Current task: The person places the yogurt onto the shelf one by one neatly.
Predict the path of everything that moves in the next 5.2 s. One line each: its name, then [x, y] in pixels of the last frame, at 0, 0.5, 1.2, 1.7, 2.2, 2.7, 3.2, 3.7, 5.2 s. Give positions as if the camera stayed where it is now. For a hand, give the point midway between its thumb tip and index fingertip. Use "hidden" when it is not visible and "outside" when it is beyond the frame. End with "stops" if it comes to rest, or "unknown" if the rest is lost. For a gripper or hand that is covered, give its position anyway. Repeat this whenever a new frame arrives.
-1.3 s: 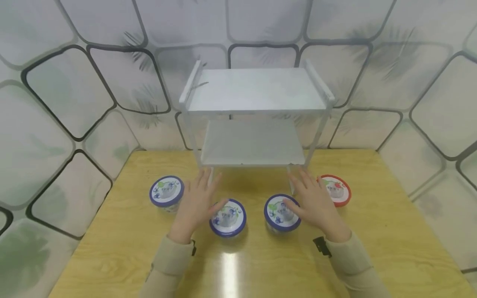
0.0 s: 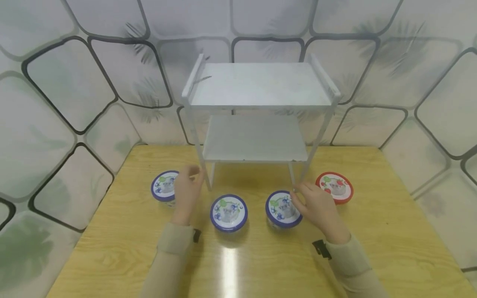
right hand: [292, 192] [295, 194] [310, 188] [323, 182] [323, 184] [325, 184] [326, 185] [330, 186] [331, 186]

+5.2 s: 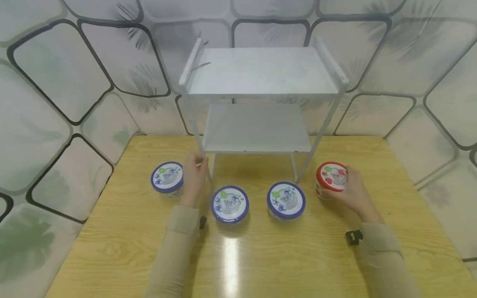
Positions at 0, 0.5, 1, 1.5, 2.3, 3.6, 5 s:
red-lidded yogurt cup: [331, 180] [332, 178] [335, 171] [338, 162] [364, 134] [401, 50] [280, 43]
right hand: [334, 177] [332, 175] [335, 169] [340, 160] [368, 131] [413, 39] [281, 32]

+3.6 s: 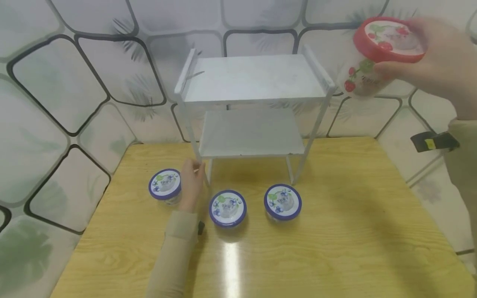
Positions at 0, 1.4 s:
red-lidded yogurt cup: [380, 55] [268, 52]
right hand: [390, 45] [269, 41]

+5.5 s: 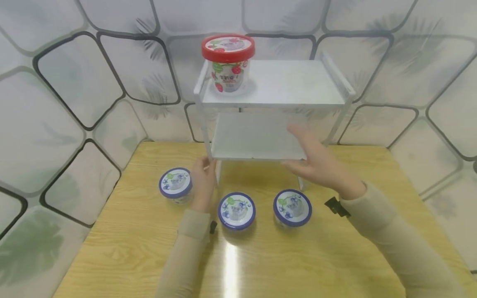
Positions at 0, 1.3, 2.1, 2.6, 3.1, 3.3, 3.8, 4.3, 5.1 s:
blue-lidded yogurt cup: [292, 209] [292, 209] [289, 209] [289, 210] [289, 209] [289, 209] [289, 207] [291, 195] [295, 162]
right hand: [285, 144] [278, 194] [277, 205] [280, 207] [286, 207] [287, 207] [288, 205] [290, 191] [294, 158]

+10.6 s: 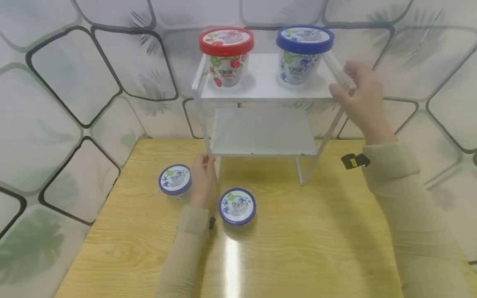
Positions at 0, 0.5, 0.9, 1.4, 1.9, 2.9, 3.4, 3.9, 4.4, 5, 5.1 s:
left hand: [213, 157] [213, 157] [213, 156] [214, 156] [213, 156] [213, 156] [213, 156] [213, 156] [211, 163] [232, 190] [234, 193]
right hand: [339, 73] [333, 100] [324, 121] [314, 142] [310, 152] stops

